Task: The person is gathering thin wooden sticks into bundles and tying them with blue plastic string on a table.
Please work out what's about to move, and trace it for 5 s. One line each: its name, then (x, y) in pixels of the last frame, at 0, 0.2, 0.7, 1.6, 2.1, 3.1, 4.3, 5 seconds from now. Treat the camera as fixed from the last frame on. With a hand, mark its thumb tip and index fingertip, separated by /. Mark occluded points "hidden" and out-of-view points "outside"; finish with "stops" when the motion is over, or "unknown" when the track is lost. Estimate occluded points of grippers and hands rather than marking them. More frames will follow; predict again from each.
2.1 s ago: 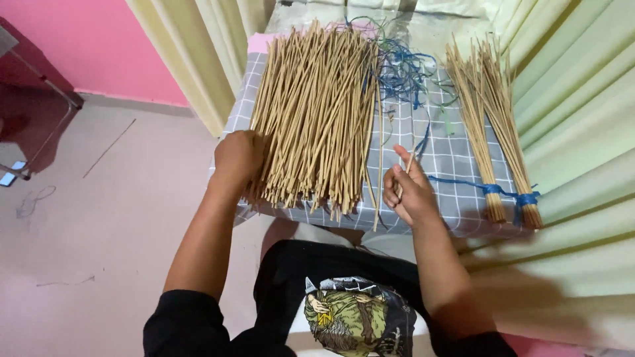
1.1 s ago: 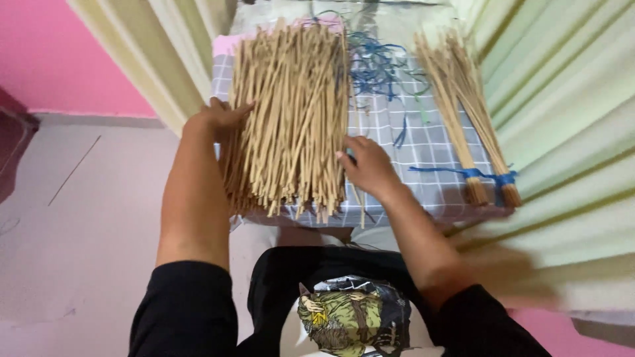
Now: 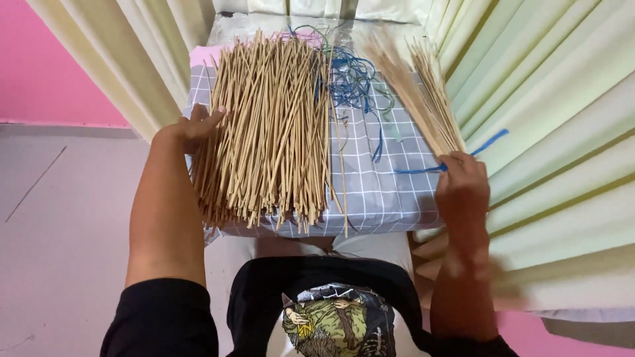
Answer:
bundle of thin wooden sticks: (417, 107) (437, 92) (395, 92) (354, 119) (377, 109) (357, 127) (377, 121) (167, 224)
blue plastic string: (449, 165) (460, 160) (412, 162) (358, 187) (359, 188) (347, 211) (383, 203) (346, 212)
left hand: (230, 113)/(201, 113) (229, 115)/(198, 107) (280, 127)/(255, 113) (360, 207)/(347, 174) (360, 201)/(357, 197) (335, 208)/(331, 205) (205, 240)/(228, 233) (223, 192)/(241, 220)
right hand: (447, 171)/(441, 158) (462, 165)/(462, 152) (404, 171)/(431, 150) (362, 199)/(347, 198) (358, 207)/(344, 200) (339, 229)/(323, 225) (392, 218)/(365, 214) (415, 209)/(373, 200)

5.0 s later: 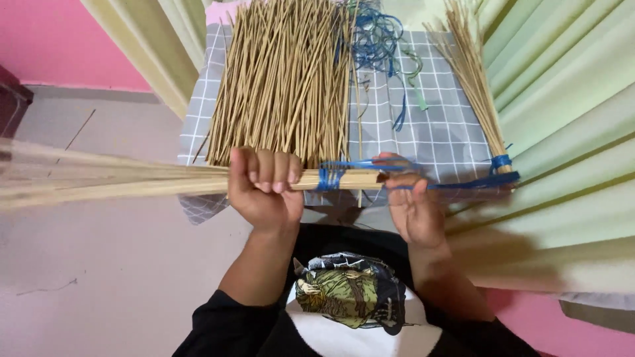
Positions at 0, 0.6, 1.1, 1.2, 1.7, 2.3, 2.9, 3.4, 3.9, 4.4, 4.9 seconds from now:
bundle of thin wooden sticks: (179, 180) (151, 171) (122, 193) (126, 190) (144, 170) (296, 87) (410, 71) (375, 56) (419, 37) (448, 46) (436, 43)
blue plastic string: (357, 177) (380, 184) (549, 142) (550, 134) (375, 12) (375, 12) hidden hidden hidden hidden hidden
left hand: (234, 152)/(251, 182) (221, 155)/(241, 190) (159, 162)/(190, 190) (166, 161)/(195, 189) (215, 151)/(230, 185) (344, 153)/(344, 157) (373, 201)/(352, 159) (357, 191)/(354, 192) (351, 165)/(356, 180) (369, 151)/(371, 144) (386, 154)/(379, 156)
right hand: (434, 179)/(388, 169) (458, 181)/(448, 155) (537, 163)/(532, 170) (557, 128)/(546, 138) (390, 35)/outside (326, 211)/(326, 213) (369, 162)/(358, 172) (356, 167)/(360, 172) (383, 136)/(382, 138) (393, 134)/(391, 139) (386, 138)/(386, 145)

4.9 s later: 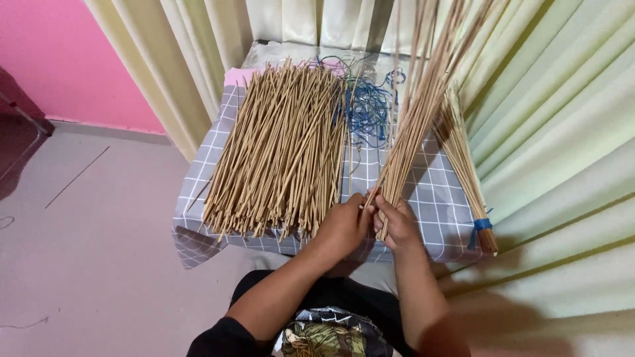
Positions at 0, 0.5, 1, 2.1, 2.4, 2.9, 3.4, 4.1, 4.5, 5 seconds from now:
bundle of thin wooden sticks: (419, 119) (425, 127) (415, 133) (404, 134) (402, 138) (403, 144) (398, 145) (415, 155) (423, 153) (424, 157)
left hand: (374, 211)/(368, 213) (310, 199)/(305, 201) (301, 195)/(297, 196) (330, 202)/(324, 202) (359, 228)/(359, 223) (299, 200)/(297, 198) (344, 217)/(334, 214) (276, 194)/(270, 202) (365, 233)/(361, 228) (273, 187)/(273, 188)
right hand: (376, 196)/(375, 203) (381, 190)/(377, 194) (374, 195)/(374, 189) (366, 197)/(367, 194) (364, 202)/(363, 192) (367, 202)/(365, 188) (362, 204)/(361, 191) (370, 197)/(368, 190) (366, 203)/(369, 196) (371, 196)/(373, 191)

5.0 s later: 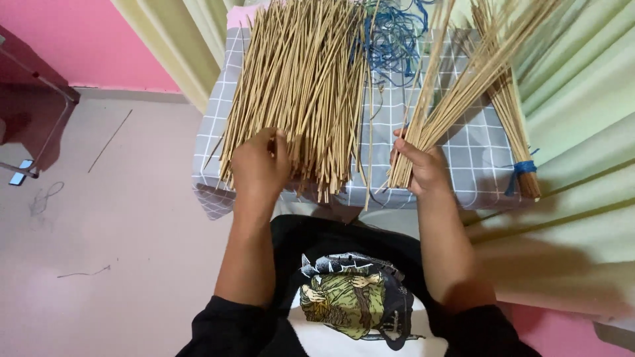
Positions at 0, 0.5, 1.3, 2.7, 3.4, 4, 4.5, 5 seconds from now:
bundle of thin wooden sticks: (461, 91) (452, 89) (457, 84) (460, 88) (450, 92) (442, 84) (443, 89) (448, 88)
left hand: (284, 138)/(284, 139) (383, 181)/(377, 174) (305, 148)/(297, 149) (328, 158)/(325, 157) (261, 133)/(261, 139) (387, 183)/(375, 182) (364, 180)/(365, 180) (260, 145)/(261, 149)
right hand: (396, 143)/(398, 136) (388, 152)/(390, 144) (386, 152)/(386, 141) (386, 151)/(389, 146) (387, 148)/(387, 149) (382, 149)/(383, 148) (384, 156)/(384, 149) (389, 150)/(386, 146)

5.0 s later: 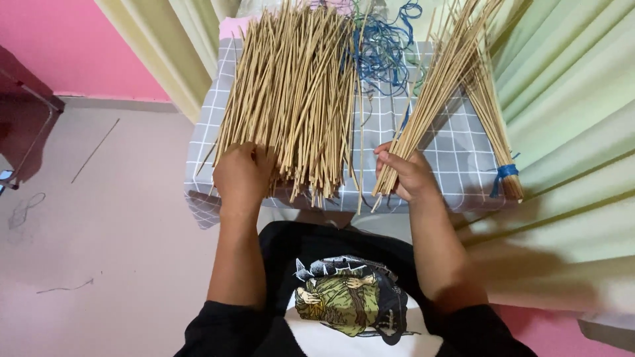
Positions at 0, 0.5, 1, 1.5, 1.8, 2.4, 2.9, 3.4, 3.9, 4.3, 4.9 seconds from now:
bundle of thin wooden sticks: (436, 94) (433, 95) (428, 102) (438, 92) (437, 91) (433, 92) (431, 93) (429, 97) (432, 95) (443, 96) (413, 95)
left hand: (258, 149)/(259, 154) (374, 190)/(370, 184) (324, 164)/(325, 165) (273, 147)/(270, 145) (372, 193)/(369, 190) (281, 140)/(279, 144) (359, 184)/(355, 182) (355, 187)/(355, 187) (279, 149)/(280, 157) (265, 142)/(265, 146) (376, 193)/(374, 194)
right hand: (381, 153)/(379, 150) (372, 162)/(373, 154) (375, 160)/(374, 155) (377, 156)/(377, 152) (376, 159)/(376, 154) (377, 154)/(377, 152) (374, 156)/(375, 152) (377, 154)/(379, 155) (377, 152)/(379, 154) stops

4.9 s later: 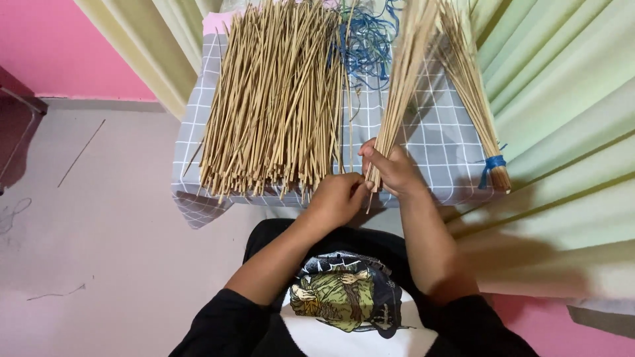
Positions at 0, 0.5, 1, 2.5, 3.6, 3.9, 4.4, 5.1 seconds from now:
left hand: (366, 190)/(364, 191) (296, 156)/(296, 156) (257, 142)/(259, 145) (364, 183)/(356, 177) (347, 177)/(342, 175) (359, 188)/(356, 194) (245, 155)/(242, 160) (362, 193)/(359, 190)

